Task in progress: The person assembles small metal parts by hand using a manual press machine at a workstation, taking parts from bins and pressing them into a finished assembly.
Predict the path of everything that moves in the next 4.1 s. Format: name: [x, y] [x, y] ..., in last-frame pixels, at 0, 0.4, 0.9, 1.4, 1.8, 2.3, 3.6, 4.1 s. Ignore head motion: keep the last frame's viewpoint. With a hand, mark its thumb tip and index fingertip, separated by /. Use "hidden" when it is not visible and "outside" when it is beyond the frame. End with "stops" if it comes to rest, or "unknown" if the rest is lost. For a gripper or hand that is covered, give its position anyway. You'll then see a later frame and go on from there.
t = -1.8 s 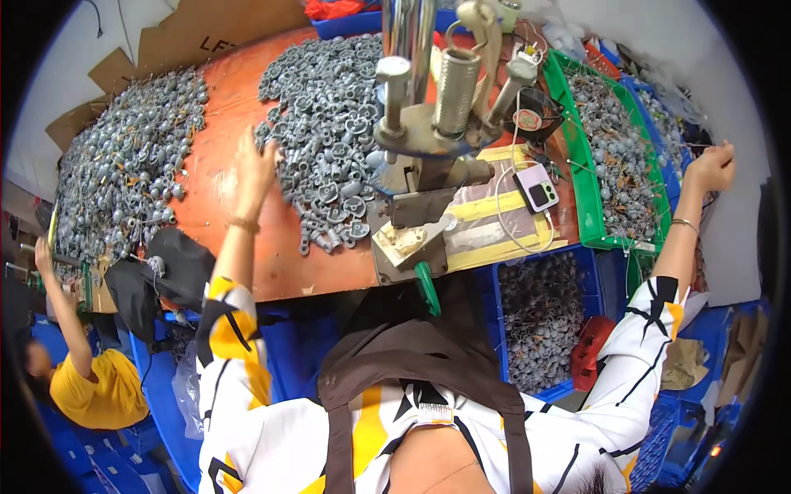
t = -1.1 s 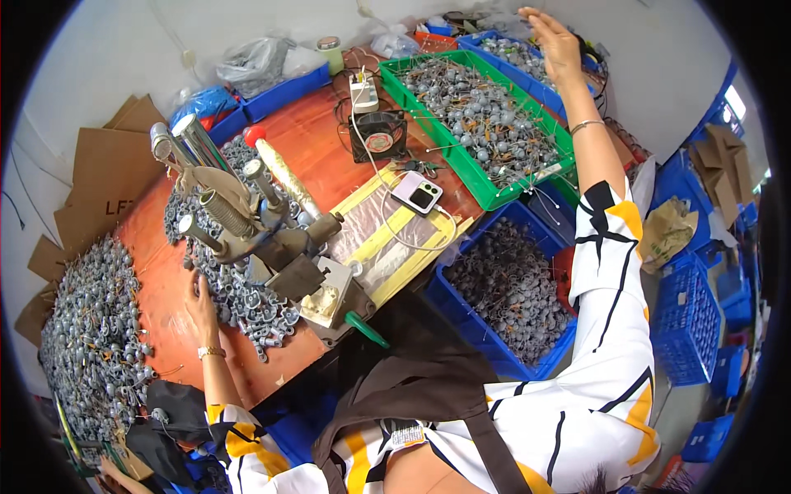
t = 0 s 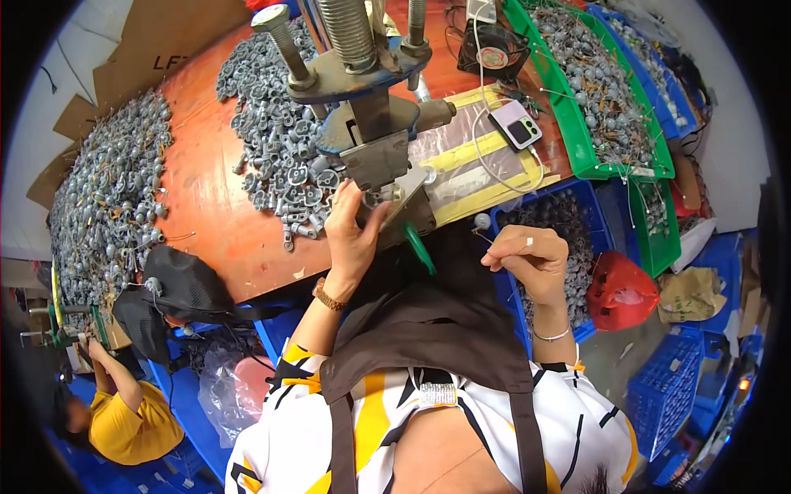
thin cable with grey ball end: [487, 232] [458, 242] [443, 251] [392, 234] [397, 236] [416, 243] [393, 221] [388, 202]
grey half-shell housing: [368, 198] [376, 197] [385, 195] stops
grey half-shell cover: hidden hidden [240, 164] [356, 217] [383, 227] [409, 246] [383, 219] [379, 199]
left hand: [388, 202]/[376, 193] [393, 200]/[382, 188] [237, 162]/[229, 155] [340, 211]/[349, 207] [365, 221]/[378, 220] [398, 251]/[405, 223] [384, 231]/[375, 219] [380, 210]/[370, 199]
right hand: [502, 258]/[494, 252] [490, 241]/[482, 233] [468, 256]/[464, 261] [413, 243]/[422, 251] [409, 243]/[423, 250] [421, 236]/[412, 234] [399, 221]/[396, 206] [396, 208]/[395, 187]

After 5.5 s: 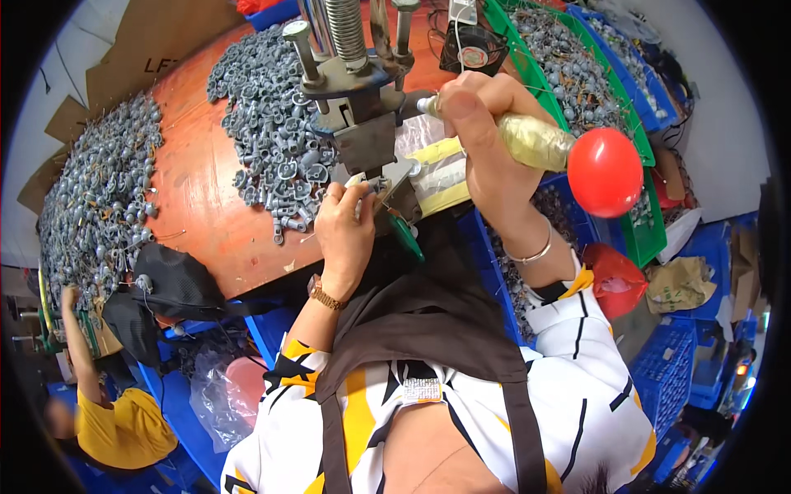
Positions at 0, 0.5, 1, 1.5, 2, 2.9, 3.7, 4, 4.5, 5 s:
press lever with red ball knob: [531, 140] [519, 95] [396, 28] [396, 28] [396, 28] [396, 28] [396, 28] [396, 28] [396, 28] hidden
thin cable with grey ball end: [391, 207] [386, 206] [441, 265] hidden hidden hidden hidden hidden hidden hidden
grey half-shell housing: [374, 186] [366, 192] [414, 317] hidden hidden hidden hidden hidden hidden hidden
grey half-shell cover: [374, 184] [366, 190] [407, 314] hidden hidden hidden hidden hidden hidden hidden
thin cable with grey ball end: hidden hidden hidden hidden [602, 61] hidden [612, 66] [613, 65] [575, 128] [482, 245]
left hand: [371, 195]/[367, 189] [359, 209]/[348, 189] [346, 293]/[358, 304] [184, 208]/[184, 195] [253, 205]/[254, 197] [291, 175]/[280, 167] [366, 198]/[367, 186] [374, 194]/[376, 186] [374, 198]/[369, 185] [243, 168]/[238, 160]
right hand: [455, 110]/[474, 140] [518, 116]/[517, 88] [477, 177]/[475, 177] [573, 74]/[573, 78] [636, 36]/[631, 36] [656, 34]/[644, 28] [650, 43]/[639, 36] [653, 54]/[647, 53] [664, 44]/[655, 38] [508, 183]/[513, 194]

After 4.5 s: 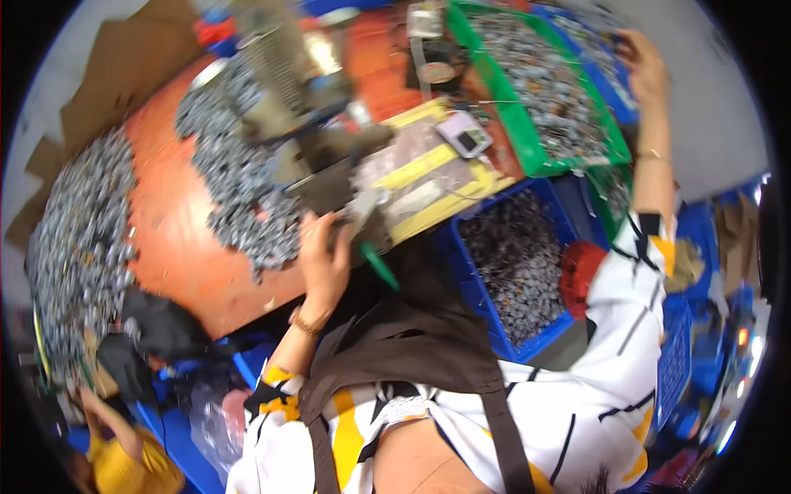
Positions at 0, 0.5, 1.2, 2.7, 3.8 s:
press lever with red ball knob: [329, 62] hidden hidden hidden [377, 87]
thin cable with grey ball end: [548, 140] [458, 271] [357, 244] [357, 237] [372, 229]
grey half-shell cover: hidden [216, 204] [304, 232] [355, 263] [355, 212]
left hand: [347, 228]/[341, 216] [218, 203]/[213, 196] [289, 238]/[291, 228] [361, 269]/[354, 247] [344, 229]/[339, 217]
right hand: [639, 41]/[629, 36] [480, 207]/[486, 217] [374, 256]/[390, 264] [361, 254]/[360, 243] [338, 29]/[327, 30]

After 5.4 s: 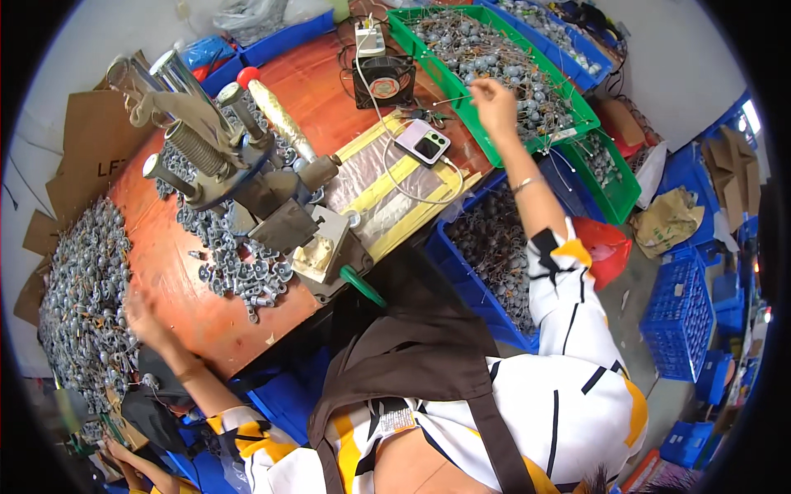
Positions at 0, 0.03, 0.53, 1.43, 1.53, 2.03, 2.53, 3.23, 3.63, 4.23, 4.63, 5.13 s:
thin cable with grey ball end: hidden hidden hidden [401, 284] [397, 277] [390, 284] [347, 276] [328, 281] [339, 291] [376, 276] [377, 278] [342, 269]
grey half-shell cover: hidden hidden hidden hidden hidden [205, 256] [231, 275] [300, 275] [326, 286] [305, 279] [364, 263] [336, 271]
left hand: [125, 301]/[122, 294] [153, 288]/[148, 281] [213, 260]/[207, 256] [332, 253]/[319, 245] [332, 254]/[320, 243] [204, 257]/[204, 249] [225, 284]/[225, 268] [305, 284]/[286, 263] [325, 291]/[309, 262] [313, 295]/[312, 281] [299, 301]/[297, 289] [340, 282]/[326, 269]
right hand: [464, 94]/[464, 89] [477, 90]/[479, 82] [545, 26]/[546, 32] [452, 236]/[456, 238] [428, 263]/[429, 263] [401, 270]/[408, 281] [367, 280]/[375, 281] [343, 286]/[353, 287] [351, 293]/[361, 292] [369, 253]/[365, 257] [370, 253]/[366, 254] [341, 273]/[337, 259]

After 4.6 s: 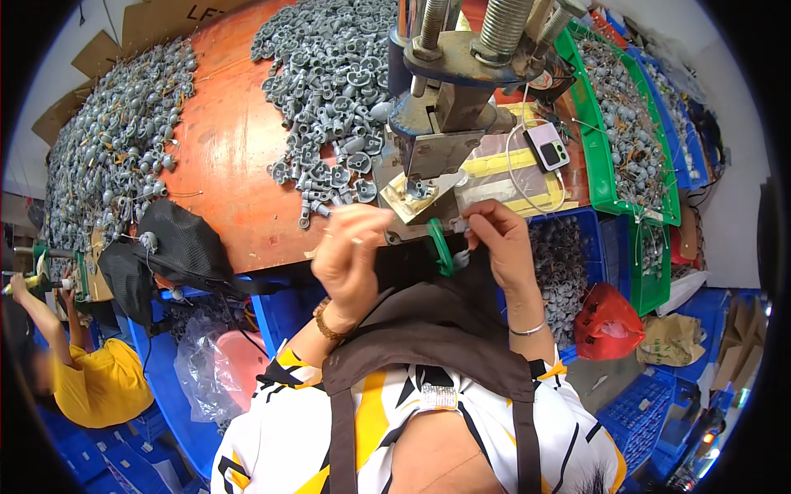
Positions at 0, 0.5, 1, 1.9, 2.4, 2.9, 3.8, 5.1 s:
press lever with red ball knob: hidden hidden hidden [550, 236] [572, 117] [457, 24] stops
thin cable with grey ball end: [462, 247] [433, 220] [433, 197] [432, 204] [418, 234] hidden hidden hidden
grey half-shell cover: [457, 226] [425, 218] [416, 188] [415, 183] hidden hidden hidden hidden
left hand: [386, 233]/[390, 220] [424, 232]/[418, 212] [412, 200]/[404, 187] [411, 196]/[401, 186] [411, 242]/[411, 250] [94, 162]/[98, 137] [325, 178]/[333, 157] [235, 168]/[224, 159]
right hand: [470, 220]/[464, 218] [429, 224]/[431, 208] [450, 192]/[455, 173] [606, 334]/[559, 320] [645, 134]/[647, 123] [581, 154]/[578, 152] [675, 133]/[666, 133] [697, 148]/[689, 151]

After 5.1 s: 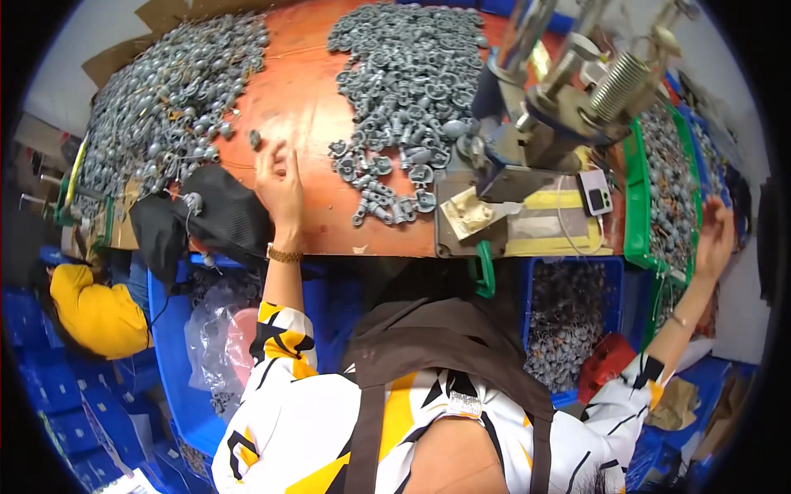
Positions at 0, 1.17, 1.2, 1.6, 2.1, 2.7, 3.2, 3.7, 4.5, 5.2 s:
thin cable with grey ball end: hidden [573, 306] [574, 306] [530, 286] [528, 288] [522, 297] [497, 255] [476, 263] [503, 276] [481, 233]
grey half-shell housing: [255, 140] [280, 103] [299, 103] [467, 211] [467, 210] [475, 211] stops
grey half-shell cover: hidden hidden hidden hidden hidden hidden [341, 192] [457, 230] [501, 275] [469, 225]
left hand: [297, 150]/[287, 139] [286, 113]/[282, 103] [303, 114]/[300, 101] [478, 219]/[474, 194] [480, 224]/[475, 195] [451, 220]/[448, 192] [354, 201]/[349, 182] [448, 222]/[461, 210] [469, 262]/[488, 244] [469, 240]/[464, 222]
right hand: [729, 215]/[722, 217] [616, 301]/[593, 318] [614, 301]/[591, 318] [595, 295]/[573, 312] [578, 292]/[556, 308] [548, 295]/[534, 293] [507, 278]/[498, 279] [485, 281]/[490, 291] [514, 264]/[513, 256] [489, 240]/[493, 231]

